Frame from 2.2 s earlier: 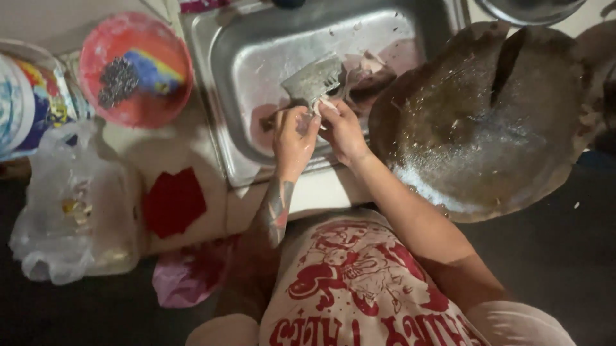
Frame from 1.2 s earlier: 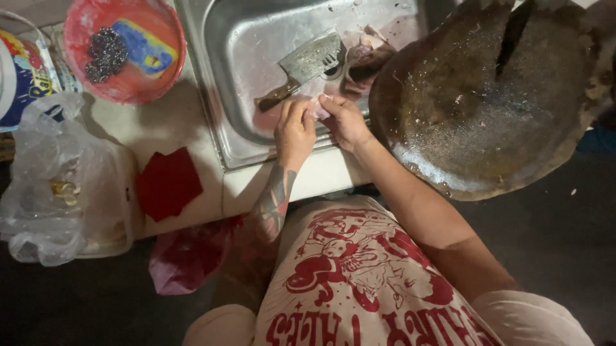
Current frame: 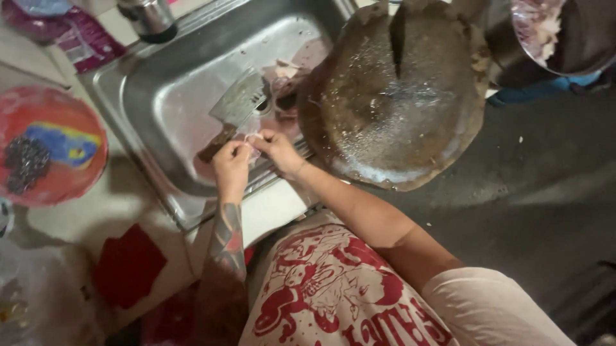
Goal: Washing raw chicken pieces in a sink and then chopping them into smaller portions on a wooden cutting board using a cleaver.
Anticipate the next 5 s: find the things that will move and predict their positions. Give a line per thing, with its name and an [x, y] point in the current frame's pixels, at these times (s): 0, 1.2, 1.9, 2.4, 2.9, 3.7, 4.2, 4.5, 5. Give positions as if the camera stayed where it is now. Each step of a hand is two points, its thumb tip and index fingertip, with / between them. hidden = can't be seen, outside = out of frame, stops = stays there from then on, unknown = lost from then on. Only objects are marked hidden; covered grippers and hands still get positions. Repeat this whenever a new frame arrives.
raw chicken piece: [250, 145] [251, 137] [252, 119] [258, 115] [264, 107] [270, 112] [273, 120] [267, 122] [265, 130]
left hand: [244, 147]/[247, 146] [249, 144]/[244, 142] [248, 126]/[245, 117] [257, 125]/[251, 117] [256, 119]/[252, 114] [255, 121]/[259, 120] [256, 125]/[260, 123] [256, 123]/[258, 123] [259, 120]/[256, 123]
right hand: [246, 139]/[249, 143] [250, 135]/[252, 137] [251, 117]/[252, 122] [262, 112]/[259, 111] [268, 99]/[266, 105] [264, 127]/[278, 98] [265, 129]/[272, 108] [265, 127]/[269, 120] [268, 127]/[271, 123]

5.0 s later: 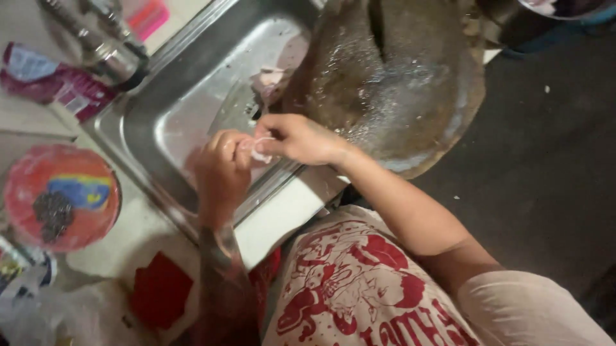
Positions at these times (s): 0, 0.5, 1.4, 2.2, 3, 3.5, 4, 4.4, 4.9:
raw chicken piece: [255, 148] [260, 135] [239, 120] [244, 121] [242, 124] [236, 123] [247, 119] [236, 116] [231, 124]
left hand: [248, 140]/[246, 142] [269, 133]/[261, 126] [225, 131]/[232, 111] [230, 132]/[236, 123] [241, 135]/[238, 129] [237, 133]/[234, 130] [242, 130]/[237, 133] [232, 127]/[228, 147] [220, 136]/[222, 145]
right hand: [257, 146]/[260, 140] [261, 136]/[256, 135] [243, 128]/[243, 129] [244, 127]/[247, 127] [242, 130]/[238, 129] [240, 129]/[235, 121] [247, 125]/[246, 117] [241, 126]/[246, 124] [233, 123]/[240, 123]

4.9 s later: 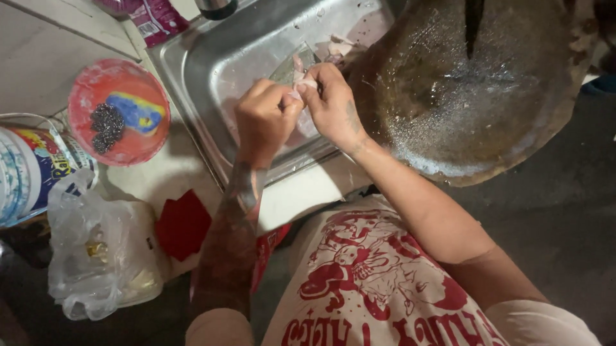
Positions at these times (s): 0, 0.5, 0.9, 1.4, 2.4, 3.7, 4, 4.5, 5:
raw chicken piece: [301, 83] [312, 84] [312, 82] [306, 82] [301, 92] [301, 91] [299, 100] [288, 91] [287, 88]
left hand: [288, 93]/[288, 102] [289, 97]/[299, 100] [303, 96]/[300, 89] [292, 99]/[290, 107] [290, 115]/[290, 124] [281, 121]/[281, 130] [269, 107]/[273, 113] [252, 116]/[264, 127] [82, 232]/[78, 253]
right hand: [303, 83]/[309, 85] [310, 77]/[314, 79] [313, 77]/[321, 82] [301, 85]/[311, 87] [295, 88]/[300, 90] [308, 79]/[305, 84] [301, 92]/[298, 84] [292, 97]/[284, 90] [294, 100]/[283, 69]

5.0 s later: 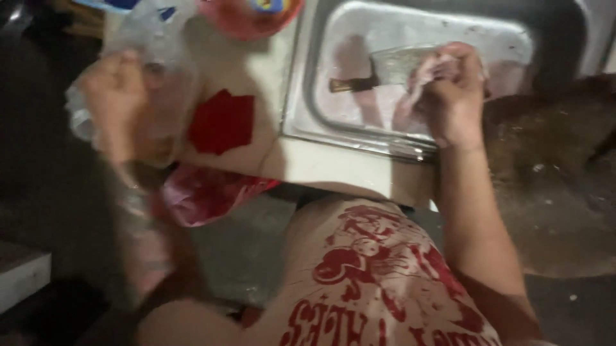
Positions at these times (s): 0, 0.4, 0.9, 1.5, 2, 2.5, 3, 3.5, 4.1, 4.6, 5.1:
raw chicken piece: [433, 73] [431, 54] outside [406, 46] [438, 48] [424, 55] [434, 46] [434, 46] [424, 56] [429, 50] [431, 36]
left hand: [154, 61]/[136, 79] [116, 88]/[117, 90] [114, 114]/[114, 97] [380, 71]/[375, 52] [413, 51]/[425, 38] [432, 35]/[429, 34] [425, 43]/[429, 19] [424, 48]/[418, 52] [425, 21]/[425, 35] [427, 65]/[409, 59] [411, 51]/[398, 60]
right hand: [427, 88]/[447, 54] [431, 58]/[447, 21] outside [398, 62]/[409, 32] [427, 51]/[423, 47] [422, 45]/[416, 40] [439, 43]/[429, 57] [426, 56]/[427, 59] [426, 68]/[414, 71] [435, 45]/[422, 64] [428, 37]/[414, 58]

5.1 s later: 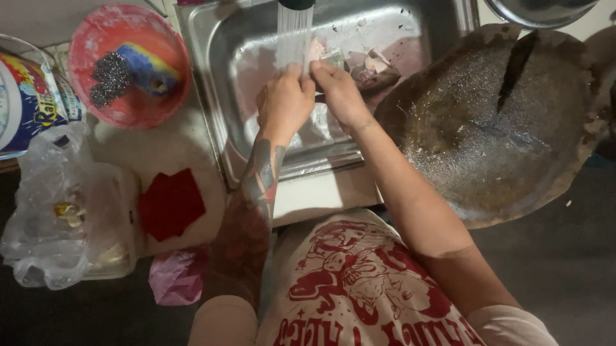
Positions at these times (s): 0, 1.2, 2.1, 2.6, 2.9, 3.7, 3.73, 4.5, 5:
raw chicken piece: [315, 58] [310, 74] [317, 62] [318, 58] [316, 76] [311, 63] [311, 65] [309, 65] [318, 54]
left hand: [306, 75]/[300, 85] [301, 74]/[301, 85] [307, 82]/[303, 94] [313, 79]/[315, 84] [311, 85]/[314, 79] [289, 88]/[289, 97] [291, 88]/[289, 98] [292, 77]/[297, 75] [277, 100]/[283, 109]
right hand: [311, 62]/[309, 83] [316, 66]/[315, 72] [315, 66]/[321, 68] [312, 64]/[318, 62] [307, 85]/[308, 65] [313, 70]/[308, 67] [311, 70]/[306, 67] [304, 74]/[306, 71] [321, 63]/[311, 50]

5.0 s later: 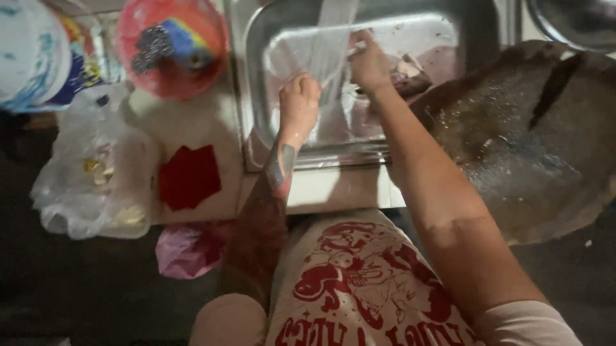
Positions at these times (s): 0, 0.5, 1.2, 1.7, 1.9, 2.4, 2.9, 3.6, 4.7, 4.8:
raw chicken piece: [355, 48] [350, 59] [329, 80] [317, 87] [328, 86] [371, 69] [372, 64] [365, 68] [365, 61] [360, 60]
left hand: [308, 87]/[312, 97] [244, 136]/[237, 141] [76, 162]/[69, 167] [295, 121]/[288, 97] [325, 104]/[327, 93] [344, 85]/[341, 88] [343, 82]/[340, 49] [348, 82]/[347, 79] [150, 119]/[149, 102] [109, 143]/[109, 133]
right hand: [356, 58]/[348, 44] [360, 60]/[363, 67] [325, 85]/[321, 77] [316, 98]/[324, 64] [329, 98]/[325, 85] [373, 65]/[378, 71] [371, 59]/[374, 62] [352, 69]/[362, 70] [362, 64]/[365, 53] [357, 73]/[358, 66]

